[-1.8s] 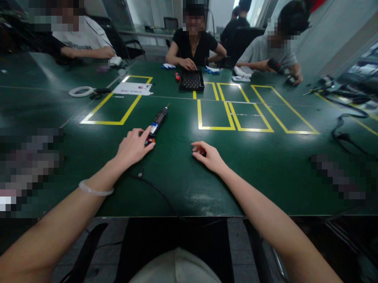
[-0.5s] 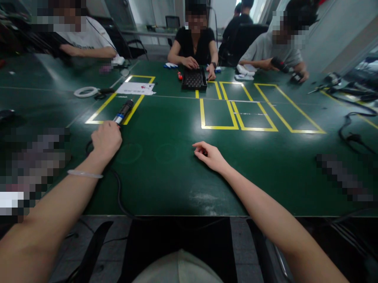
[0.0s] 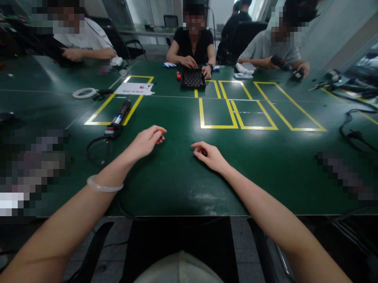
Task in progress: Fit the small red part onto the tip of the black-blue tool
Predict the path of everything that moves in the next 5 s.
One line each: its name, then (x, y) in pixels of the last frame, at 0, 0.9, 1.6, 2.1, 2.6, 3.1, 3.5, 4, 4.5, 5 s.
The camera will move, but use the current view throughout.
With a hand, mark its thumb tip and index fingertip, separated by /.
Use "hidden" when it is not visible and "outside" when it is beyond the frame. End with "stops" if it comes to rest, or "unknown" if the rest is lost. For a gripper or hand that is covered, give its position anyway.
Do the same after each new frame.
black-blue corded electric screwdriver: (120, 117) (120, 117) (120, 117) (122, 115) (145, 122) (180, 131) (191, 136) (192, 135) (180, 129) (137, 118)
small red part: (162, 131) (190, 153) (192, 154) (194, 148) (195, 147) (193, 150) (193, 150) (192, 150) (176, 145) (136, 131)
left hand: (161, 132)/(165, 132) (188, 158)/(189, 152) (190, 152)/(189, 154) (127, 133)/(113, 120) unknown
right hand: (195, 154)/(191, 149) (193, 155)/(191, 153) (191, 157)/(190, 155) (196, 152)/(196, 148) (196, 151)/(197, 147) (195, 153)/(195, 149) (195, 154)/(195, 153) (195, 153)/(192, 154) (200, 149)/(196, 148) (201, 149)/(197, 149)

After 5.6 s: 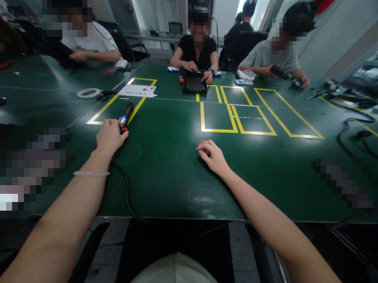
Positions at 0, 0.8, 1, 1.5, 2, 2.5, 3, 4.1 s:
black-blue corded electric screwdriver: (125, 116) (129, 117) (129, 117) (129, 117) (129, 117) (129, 117) hidden (191, 139)
small red part: (124, 129) (132, 119) (160, 127) (188, 158) (189, 156) (189, 154) (195, 153) (193, 153)
left hand: (129, 132)/(122, 125) (135, 123)/(135, 120) (158, 130)/(161, 127) (188, 151)/(193, 147) (188, 159)/(189, 156) (178, 143)/(177, 143) unknown
right hand: (200, 151)/(197, 151) (198, 152)/(194, 152) (197, 153)/(194, 153) (189, 162)/(189, 158) (189, 158)/(190, 158) (192, 158)/(192, 156) (196, 156)/(197, 153) (194, 156)/(196, 155)

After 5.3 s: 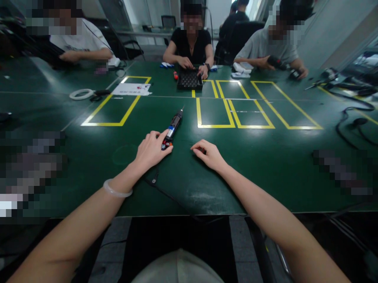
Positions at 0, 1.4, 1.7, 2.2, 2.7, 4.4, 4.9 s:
black-blue corded electric screwdriver: (172, 128) (117, 118) (117, 118) (117, 118) (117, 118) (124, 120) (171, 132)
small red part: (169, 144) hidden (144, 126) (184, 155) (186, 152) (186, 153) (187, 150)
left hand: (171, 147)/(168, 131) (116, 129)/(111, 129) (142, 126)/(144, 124) (184, 149)/(190, 141) (184, 157)/(185, 151) (130, 136)/(121, 128) (175, 151)/(171, 136)
right hand: (194, 150)/(191, 151) (192, 151)/(190, 153) (193, 151)/(190, 152) (186, 159)/(185, 155) (187, 156)/(187, 153) (188, 156)/(189, 154) (189, 153)/(191, 151)

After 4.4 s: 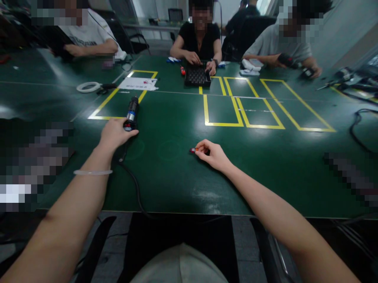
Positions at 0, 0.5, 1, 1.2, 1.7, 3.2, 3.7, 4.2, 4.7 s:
black-blue corded electric screwdriver: (131, 114) (181, 128) (195, 134) (195, 133) (192, 130) (119, 110) stops
small red part: (193, 150) (194, 147) (196, 149) (195, 149) (189, 147) (111, 113) (188, 150) (193, 151) (192, 150)
left hand: (136, 130)/(128, 122) (182, 147)/(178, 132) (195, 155)/(193, 140) (195, 154)/(194, 139) (190, 150)/(190, 133) (118, 117)/(114, 115) (191, 149)/(197, 136) (189, 154)/(195, 147) (192, 154)/(192, 151)

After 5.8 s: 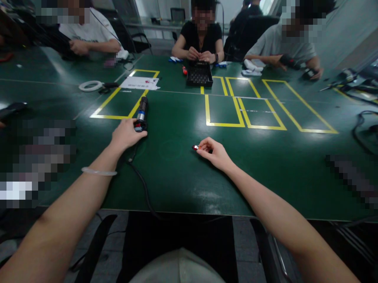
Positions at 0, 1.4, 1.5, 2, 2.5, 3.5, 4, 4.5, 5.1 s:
black-blue corded electric screwdriver: (141, 115) (197, 134) (198, 134) (173, 122) (126, 110) (121, 112) stops
small red part: (196, 148) (196, 150) (197, 150) (167, 138) (124, 124) (155, 117) (193, 155) (196, 151) (196, 150)
left hand: (148, 133)/(141, 122) (198, 154)/(193, 139) (198, 153)/(192, 138) (171, 140)/(166, 126) (130, 126)/(118, 117) (153, 120)/(156, 117) (193, 150)/(201, 141) (194, 155)/(195, 151) (182, 141)/(183, 135)
right hand: (197, 151)/(200, 149) (201, 153)/(198, 152) (201, 153)/(197, 151) (205, 149)/(201, 146) (204, 150)/(200, 150) (203, 150)/(200, 150) (195, 158)/(195, 155) (197, 150)/(198, 153) (197, 155)/(199, 150)

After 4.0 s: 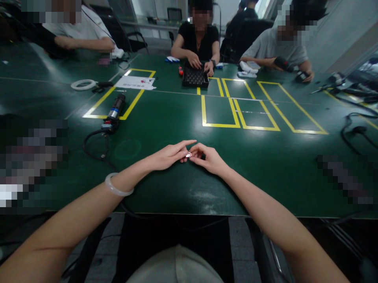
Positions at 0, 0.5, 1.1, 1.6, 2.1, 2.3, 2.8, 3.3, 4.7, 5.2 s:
black-blue corded electric screwdriver: (115, 112) (115, 112) (115, 112) (114, 110) (123, 112) (138, 115) (183, 130) (190, 134) (164, 123) (120, 109)
small red part: (188, 156) (191, 152) (191, 150) (191, 151) (189, 151) (189, 152) (189, 149) (192, 150) (158, 139) (117, 122)
left hand: (188, 150)/(196, 141) (189, 156)/(190, 152) (177, 141)/(179, 135) (123, 126)/(110, 122) (133, 129)/(122, 122) (146, 132)/(136, 123) (181, 152)/(180, 135) (187, 156)/(187, 139) (162, 140)/(157, 125) (125, 124)/(112, 117)
right hand: (190, 159)/(190, 155) (192, 151)/(193, 154) (193, 155)/(194, 151) (192, 156)/(194, 152) (191, 156)/(193, 152) (191, 155)/(193, 152) (191, 152)/(194, 150) (192, 155)/(195, 153) (197, 152)/(193, 149) (197, 152)/(193, 150)

